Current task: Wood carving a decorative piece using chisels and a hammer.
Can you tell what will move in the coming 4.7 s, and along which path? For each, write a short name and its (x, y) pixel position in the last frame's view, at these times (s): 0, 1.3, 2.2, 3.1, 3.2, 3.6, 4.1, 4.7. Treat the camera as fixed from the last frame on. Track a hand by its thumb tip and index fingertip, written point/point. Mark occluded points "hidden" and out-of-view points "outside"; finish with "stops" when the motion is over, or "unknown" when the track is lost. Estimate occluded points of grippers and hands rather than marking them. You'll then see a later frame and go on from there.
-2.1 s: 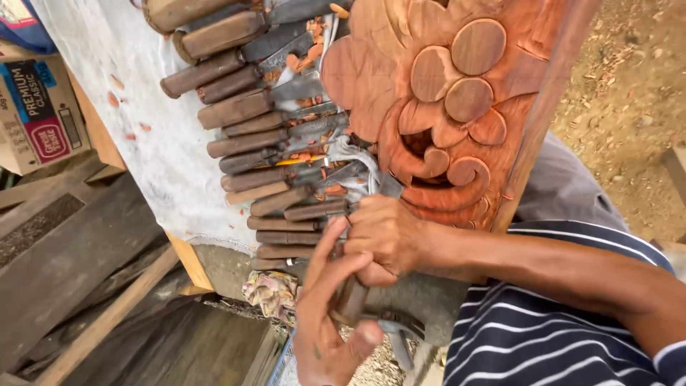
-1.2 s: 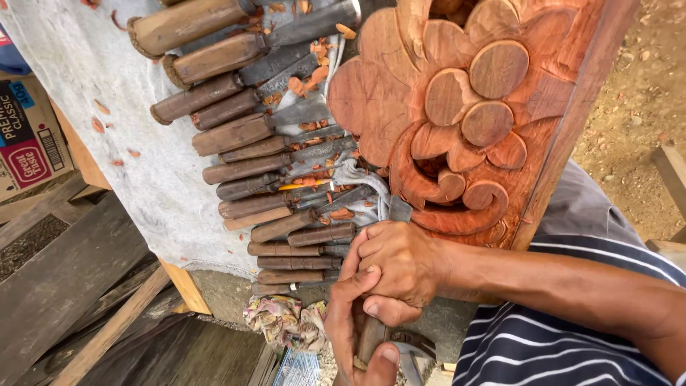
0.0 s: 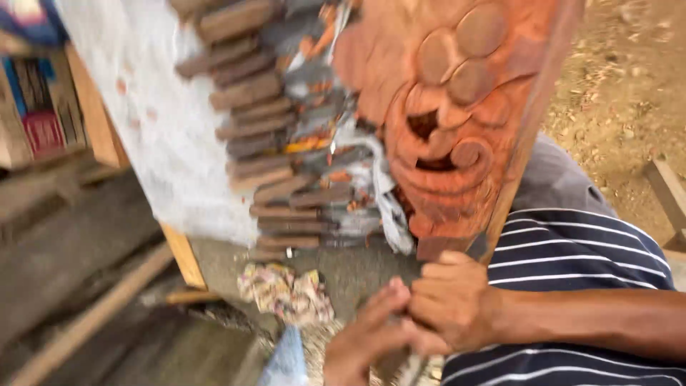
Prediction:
wide chisel with a brown wooden handle: (427, 332) (357, 244) (396, 313) (453, 136) (450, 138) (453, 137) hidden hidden
claw hammer with a dark handle: hidden (294, 366) (297, 334) (343, 305) (337, 313) (315, 343) (334, 327) (382, 289)
left hand: (389, 356)/(401, 327) (338, 329)/(316, 323) (326, 305)/(309, 308) (352, 323)/(307, 301) (347, 327)/(297, 308) (328, 359)/(259, 350) (352, 333)/outside (378, 295)/(375, 310)
right hand: (402, 315)/(421, 306) (349, 296)/(352, 244) (373, 352)/(383, 284) (401, 158)/(406, 141) (400, 160)/(404, 144) (402, 158)/(405, 143) (421, 140)/(421, 127) (415, 160)/(404, 124)

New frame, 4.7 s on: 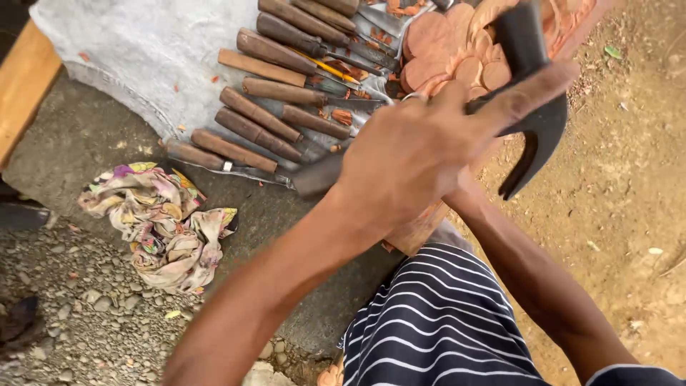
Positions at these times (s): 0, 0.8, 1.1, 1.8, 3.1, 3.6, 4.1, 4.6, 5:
wide chisel with a brown wooden handle: hidden (414, 231) (384, 231) (387, 177) (366, 124) (384, 179) (366, 137) (381, 166) (390, 167)
claw hammer with a dark handle: (482, 116) (271, 296) stops
left hand: (457, 137)/(525, 85) (297, 307)/(294, 250) (387, 268)/(349, 212) (414, 204)/(365, 168) (394, 106)/(366, 113) (397, 191)/(367, 173) (381, 134)/(363, 129) (404, 168)/(372, 153) (418, 179)/(372, 156)
right hand: (423, 130)/(420, 109) (412, 257)/(401, 216) (396, 272)/(383, 236) (383, 180)/(394, 185) (352, 139)/(357, 153) (383, 171)/(391, 182) (355, 145)/(358, 158) (368, 174)/(378, 184) (386, 168)/(387, 180)

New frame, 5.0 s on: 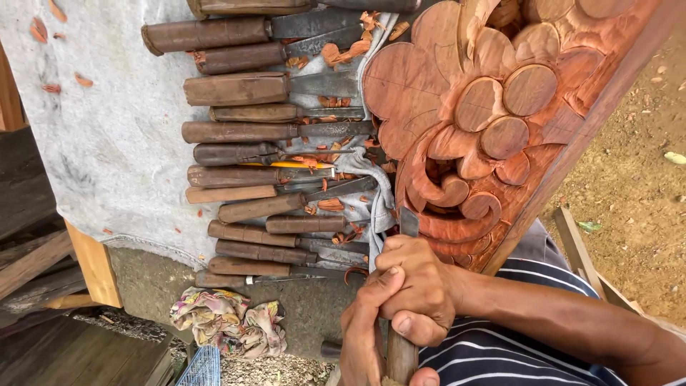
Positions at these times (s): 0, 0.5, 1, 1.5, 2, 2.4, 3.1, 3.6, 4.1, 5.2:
wide chisel with a brown wooden handle: (404, 308) (365, 274) (392, 310) (405, 307) (353, 286) (400, 336) (422, 359) (414, 378) (425, 363) (398, 366)
left hand: (429, 375)/(384, 274) (359, 355)/(358, 264) (401, 382)/(382, 281) (419, 336)/(400, 273) (351, 368)/(361, 253) (364, 374)/(350, 318) (443, 360)/(408, 340) (419, 385)/(415, 360) (423, 379)/(453, 361) (406, 373)/(420, 352)
right hand: (397, 317)/(408, 307) (357, 311)/(373, 300) (379, 328)/(389, 317) (403, 324)/(403, 313) (344, 295)/(357, 292) (351, 370)/(374, 346) (424, 362)/(434, 342) (425, 363)/(427, 324) (442, 378)/(437, 363) (461, 380)/(445, 379)

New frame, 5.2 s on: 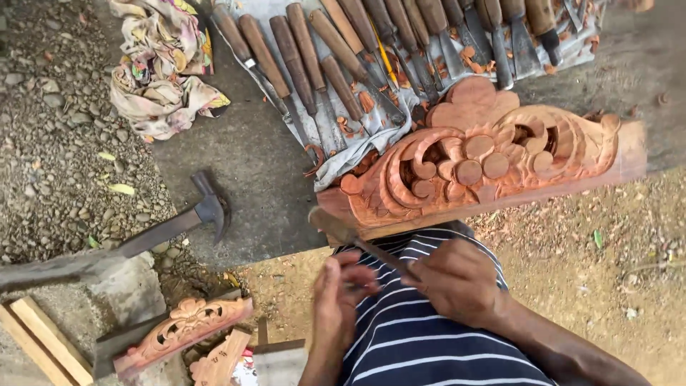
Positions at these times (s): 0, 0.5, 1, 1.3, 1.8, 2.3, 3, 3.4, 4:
wide chisel with a brown wooden handle: (359, 242) (276, 242) (314, 250) (335, 260) (288, 251) (339, 253) (322, 252) (340, 253) (337, 255)
left hand: (327, 262)/(349, 259) (258, 272)/(262, 231) (307, 290)/(318, 239) (338, 279)/(336, 244) (296, 261)/(293, 240) (344, 283)/(349, 234) (315, 291)/(326, 239) (348, 292)/(343, 238) (337, 282)/(338, 235)
right hand: (407, 279)/(411, 265) (455, 230)/(453, 212) (483, 208)/(495, 188) (489, 212)/(499, 192) (487, 207)/(497, 191) (490, 206)/(499, 186) (499, 200)/(509, 181) (500, 204)/(512, 183) (497, 199)/(508, 176)

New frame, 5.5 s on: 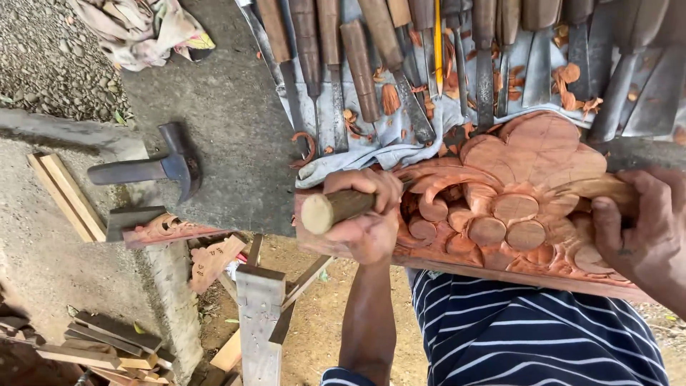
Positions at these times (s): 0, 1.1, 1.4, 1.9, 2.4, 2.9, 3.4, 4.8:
wide chisel with a brown wooden handle: (359, 200) (158, 263) (140, 246) (157, 221) (216, 251) (235, 268) (265, 266) (394, 187)
claw hammer with a dark handle: (156, 168) (156, 168) (156, 168) (156, 168) (156, 168) (156, 168) (190, 86) (90, 27)
left hand: (332, 237)/(367, 186) (108, 271)/(158, 249) (83, 245)/(143, 229) (109, 208)/(166, 201) (203, 244)/(210, 222) (258, 285)/(229, 236) (205, 134)/(197, 66) (197, 139)/(179, 100)
right hand: (597, 202)/(630, 185) (385, 134)/(373, 115) (380, 157)/(420, 135) (357, 132)/(363, 113) (353, 128)/(357, 110) (234, 304)/(224, 227) (198, 291)/(234, 245) (329, 188)/(376, 171)

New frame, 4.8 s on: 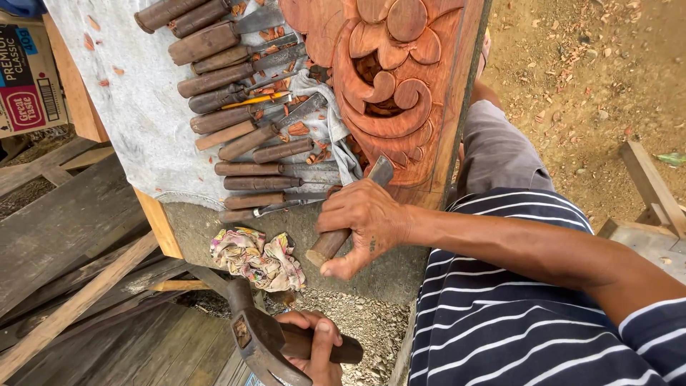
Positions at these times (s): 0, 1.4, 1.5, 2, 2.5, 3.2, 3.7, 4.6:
claw hammer with a dark handle: (281, 339) (282, 352) (282, 352) (323, 276) (303, 323) (265, 363) stops
right hand: (330, 269)/(332, 234) (325, 210)/(342, 218) (325, 210)/(340, 219) (329, 204)/(341, 216) (340, 223)/(359, 230) (331, 228)/(357, 230) (331, 223)/(360, 225) (325, 213)/(354, 220)

